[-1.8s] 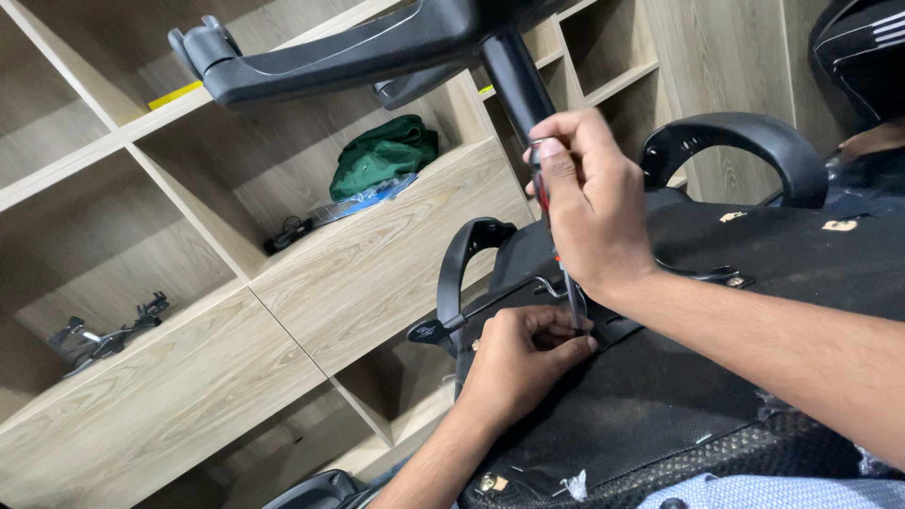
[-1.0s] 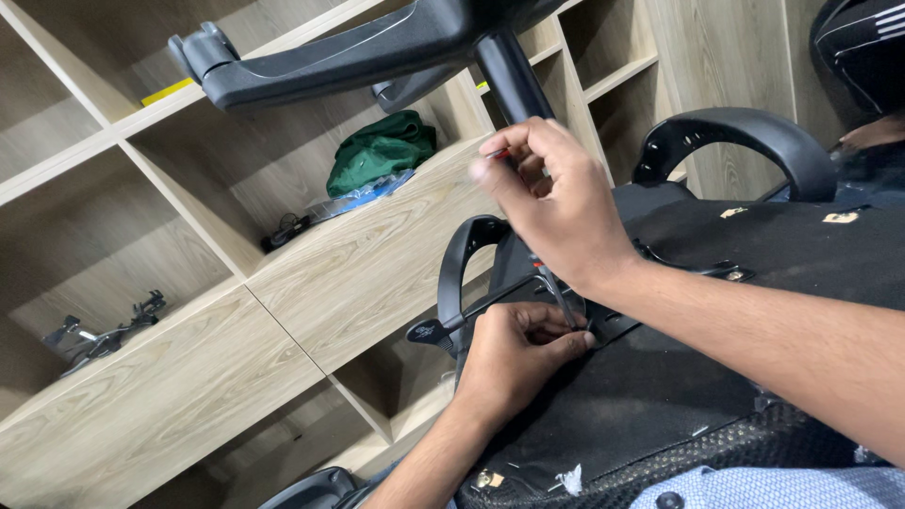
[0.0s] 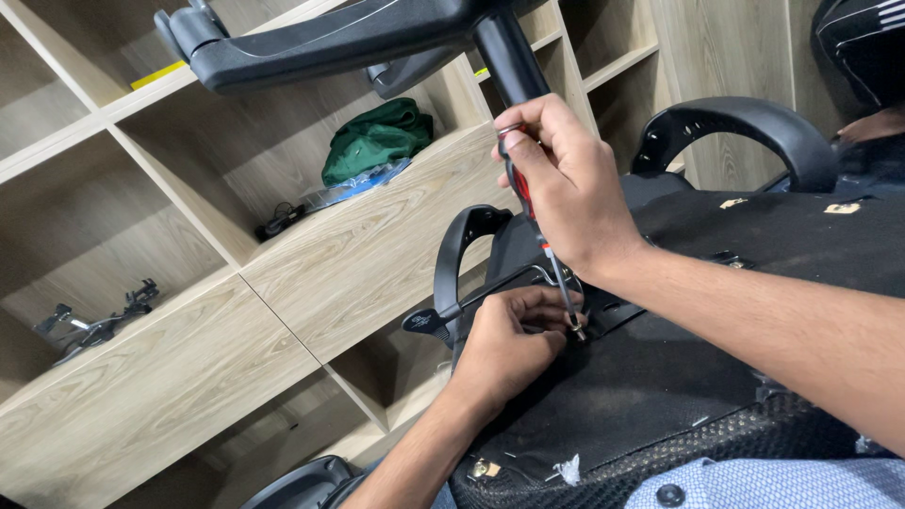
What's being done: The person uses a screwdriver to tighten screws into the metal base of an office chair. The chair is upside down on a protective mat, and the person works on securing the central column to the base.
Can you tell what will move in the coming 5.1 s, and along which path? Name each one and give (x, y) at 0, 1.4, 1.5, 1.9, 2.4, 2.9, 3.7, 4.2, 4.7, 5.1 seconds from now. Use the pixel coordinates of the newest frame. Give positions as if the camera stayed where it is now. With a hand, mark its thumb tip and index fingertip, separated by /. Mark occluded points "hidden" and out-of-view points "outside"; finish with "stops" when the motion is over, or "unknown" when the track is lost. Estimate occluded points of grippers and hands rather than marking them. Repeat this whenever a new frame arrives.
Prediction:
left hand: (558, 341)/(582, 305) (581, 332)/(574, 316) stops
right hand: (507, 133)/(496, 131) (462, 184)/(480, 150) (474, 171)/(481, 144) (468, 169)/(481, 149) (486, 153)/(490, 147) (491, 148)/(491, 144) (491, 147)/(490, 131) (486, 150)/(494, 130) (473, 154)/(501, 140) (506, 135)/(493, 136)

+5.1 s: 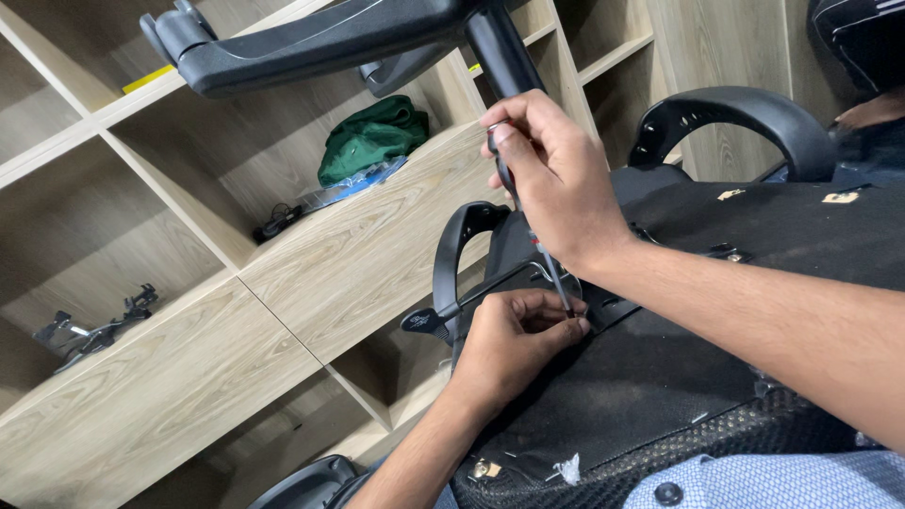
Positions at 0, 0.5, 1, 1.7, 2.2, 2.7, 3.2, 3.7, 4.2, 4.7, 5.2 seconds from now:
right hand: (498, 131)/(485, 133) (498, 131)/(488, 121) (496, 136)/(495, 119) (513, 121)/(497, 120) (497, 124)/(500, 107) (489, 139)/(499, 121) (480, 140)/(501, 123) (473, 165)/(492, 131) (479, 151)/(493, 127) (495, 145)/(498, 117) (483, 154)/(490, 123)

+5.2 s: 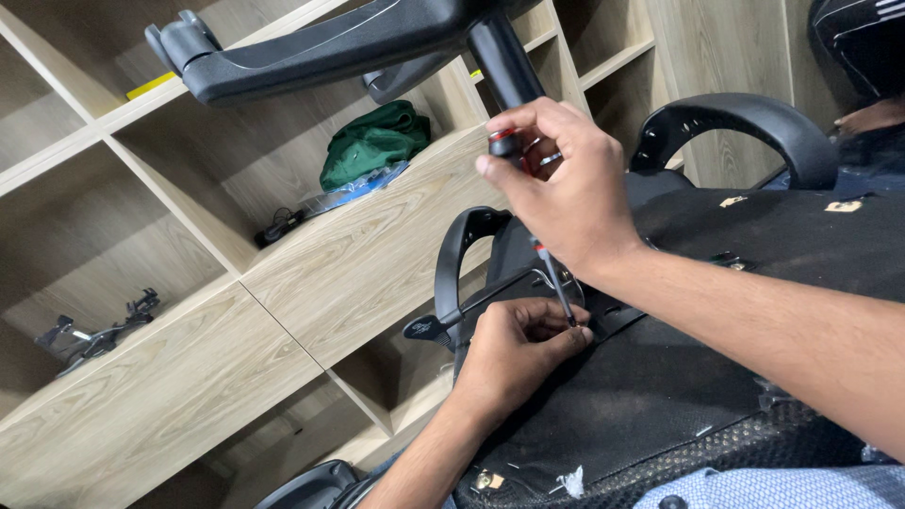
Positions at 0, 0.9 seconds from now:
right hand: (485, 162)/(492, 132) (505, 139)/(505, 128)

